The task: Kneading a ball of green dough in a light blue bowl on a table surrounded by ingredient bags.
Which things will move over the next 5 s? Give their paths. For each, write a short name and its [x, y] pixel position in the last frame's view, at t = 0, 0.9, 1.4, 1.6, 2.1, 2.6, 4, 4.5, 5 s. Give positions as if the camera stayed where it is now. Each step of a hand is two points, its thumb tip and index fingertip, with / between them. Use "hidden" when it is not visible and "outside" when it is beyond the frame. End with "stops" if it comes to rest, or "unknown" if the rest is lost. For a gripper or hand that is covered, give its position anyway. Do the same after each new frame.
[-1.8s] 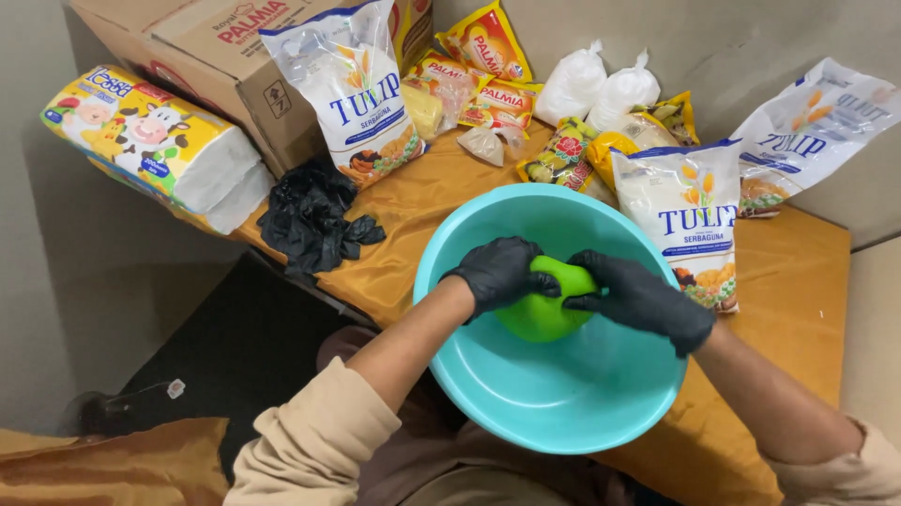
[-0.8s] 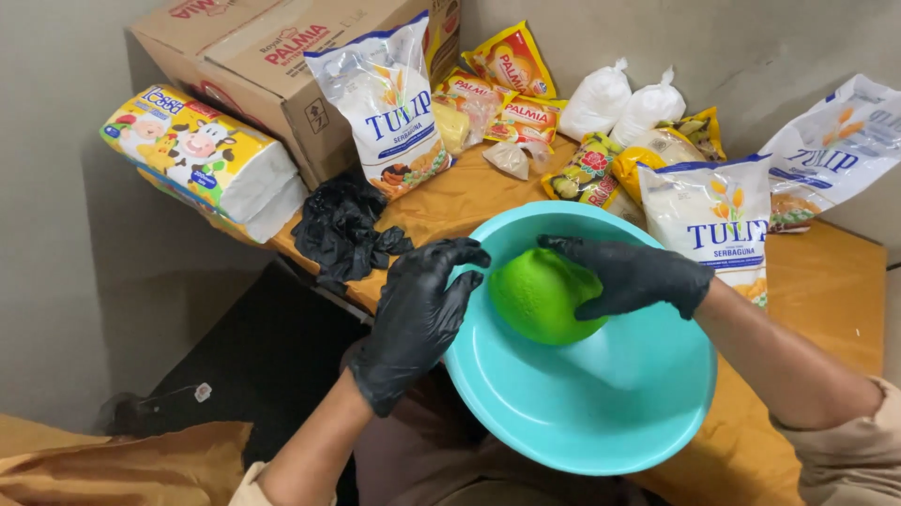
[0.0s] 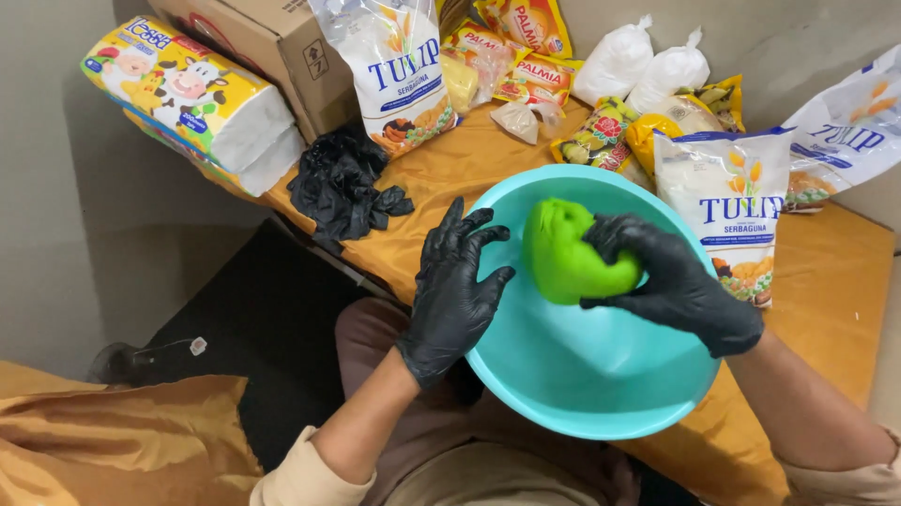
green dough ball: [573, 256] [554, 278] [550, 270] [537, 276] [586, 241] [567, 285] [562, 274] [545, 261] [547, 267]
left hand: [507, 270]/[510, 235] [559, 238]/[533, 248] [502, 215]/[501, 197] [490, 254]/[493, 216] [466, 255]/[490, 210] [593, 317]/[579, 271] [598, 326]/[601, 243] [607, 311]/[636, 273] [621, 292]/[606, 274]
right hand: [575, 309]/[600, 261] [587, 326]/[570, 247] [580, 331]/[554, 226] [538, 337]/[506, 245] [583, 277]/[596, 210] [588, 299]/[576, 228] [688, 363]/[664, 381] [683, 368]/[654, 376] [679, 366]/[660, 373]

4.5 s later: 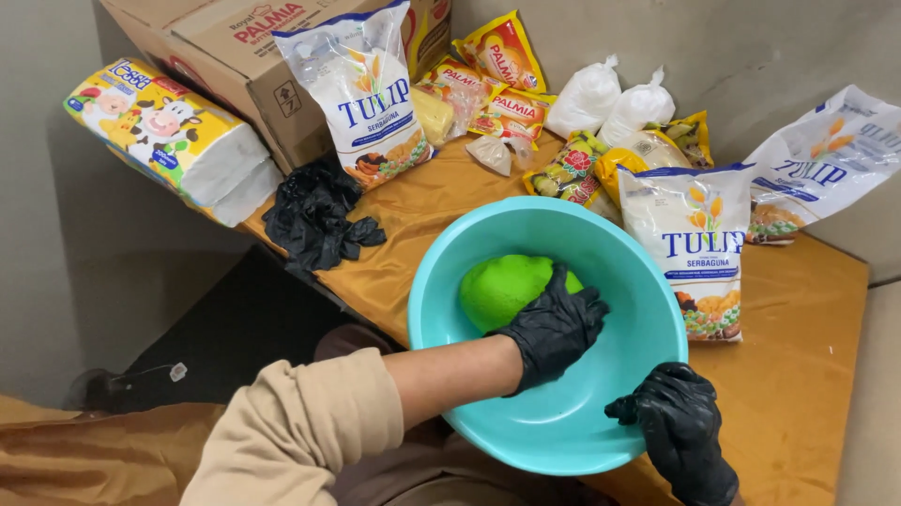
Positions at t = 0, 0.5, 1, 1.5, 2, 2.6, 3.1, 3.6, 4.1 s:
green dough ball: [518, 294] [521, 300] [524, 295] [529, 297] [522, 283] [543, 273] [513, 307] [532, 314] [534, 301]
left hand: [579, 345]/[608, 306] [593, 325]/[579, 307] [505, 225]/[531, 235] [536, 374]/[570, 292] [542, 362]/[597, 314] [603, 241]/[578, 226] [535, 340]/[517, 313] [578, 299]/[557, 272] [544, 297]/[536, 258]
right hand: [643, 410]/[618, 416] [640, 406]/[626, 413] [651, 404]/[613, 413] [632, 413]/[608, 422] [630, 408]/[615, 420] [634, 407]/[631, 436] [599, 391]/[605, 377] [553, 345]/[565, 246] [545, 297]/[555, 276]

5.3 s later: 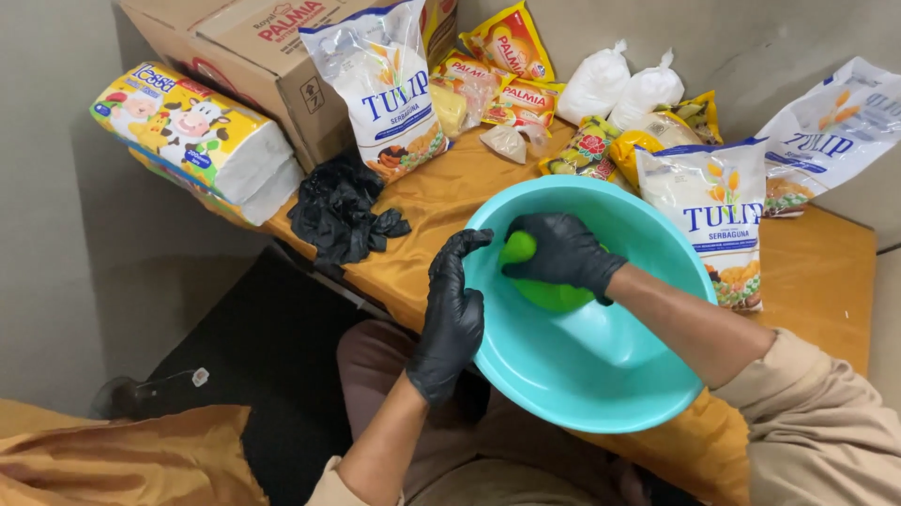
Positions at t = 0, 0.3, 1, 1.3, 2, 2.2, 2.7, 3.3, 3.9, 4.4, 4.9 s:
green dough ball: [552, 273] [600, 230] [573, 276] [562, 281] [553, 273] [568, 262] [556, 285] [557, 285] [546, 273] [566, 256] [579, 290]
left hand: [469, 288]/[487, 233] [471, 290]/[492, 232] [576, 299]/[565, 270] [557, 286]/[542, 252] [475, 254]/[500, 215] [474, 254]/[499, 215] [528, 258]/[534, 233] [559, 272]/[531, 272] [493, 235]/[497, 216] [481, 243]/[495, 221] [582, 327]/[571, 268]
right hand: [506, 272]/[508, 234] [582, 238]/[607, 198] [582, 297]/[582, 254] [577, 325]/[572, 261] [512, 310]/[505, 256] [520, 250]/[531, 219] [563, 318]/[554, 284] [574, 324]/[565, 269] [522, 341]/[503, 249] [535, 231]/[551, 214] [576, 305]/[564, 290]

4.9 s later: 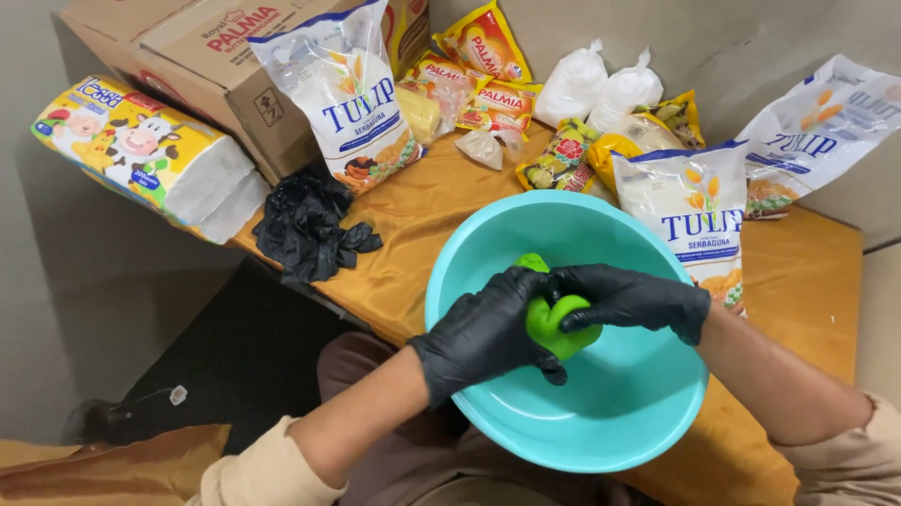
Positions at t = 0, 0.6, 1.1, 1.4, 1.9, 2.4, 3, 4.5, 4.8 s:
green dough ball: [555, 312] [529, 303] [528, 295] [522, 295] [556, 268] [549, 306] [530, 300] [539, 307] [546, 291]
left hand: [558, 353]/[547, 289] [534, 265]/[507, 271] [489, 262]/[493, 255] [460, 265]/[475, 245] [456, 270]/[470, 253] [563, 336]/[539, 281] [522, 269]/[503, 263] [526, 321]/[517, 276] [569, 335]/[552, 265]
right hand: [551, 329]/[541, 311] [553, 341]/[537, 272] [562, 312]/[533, 252] [482, 352]/[477, 261] [547, 256]/[557, 231] [550, 314]/[535, 292] [555, 340]/[532, 271] [566, 340]/[545, 295] [564, 330]/[566, 280]

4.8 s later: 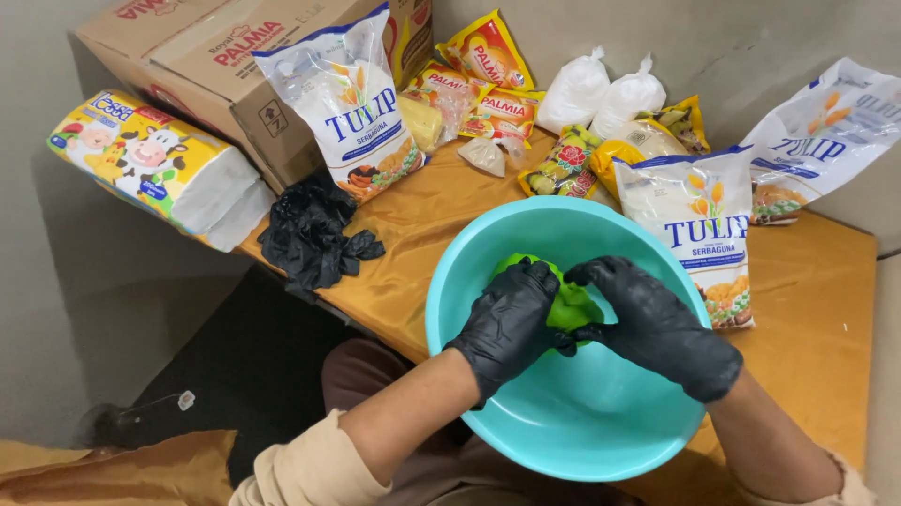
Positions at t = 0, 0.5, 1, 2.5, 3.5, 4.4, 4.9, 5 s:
green dough ball: [549, 299] [539, 302] [518, 294] [528, 286] [535, 303] [527, 289] [551, 278] [543, 306]
left hand: [573, 343]/[556, 272] [565, 299]/[523, 290] [575, 319]/[596, 274] [605, 285]/[579, 271] [516, 286]/[523, 252] [451, 323]/[448, 273] [448, 325]/[449, 265] [454, 317]/[446, 258]
right hand: [568, 338]/[570, 288] [597, 336]/[590, 302] [634, 285]/[615, 264] [600, 283]/[598, 263] [581, 302]/[564, 273] [481, 320]/[477, 276] [561, 303]/[577, 263] [556, 338]/[560, 300]

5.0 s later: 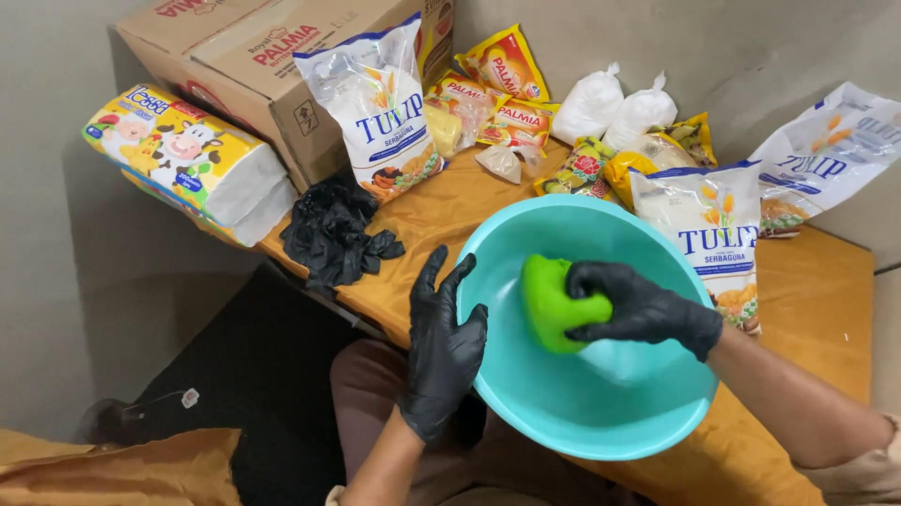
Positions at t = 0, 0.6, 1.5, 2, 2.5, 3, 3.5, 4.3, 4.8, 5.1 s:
green dough ball: [560, 304] [563, 306] [537, 291] [566, 270] [561, 306] [552, 303] [529, 282] [557, 281] [547, 283] [533, 272]
light blue plastic bowl: [586, 326] [583, 324] [584, 311] [582, 320] [578, 315] stops
left hand: [477, 311]/[471, 254] [574, 287]/[556, 284] [482, 271]/[492, 253] [486, 290]/[503, 259] [580, 352]/[562, 273] [582, 275]/[538, 292] [595, 307]/[608, 276] [597, 258]/[586, 235] [503, 289]/[517, 255] [576, 316]/[601, 268]
right hand: [573, 335]/[576, 298] [588, 353]/[582, 288] [545, 350]/[507, 273] [525, 262]/[530, 227] [567, 330]/[557, 299] [640, 321]/[633, 281] [633, 316]/[629, 308] [630, 321]/[621, 313] stops

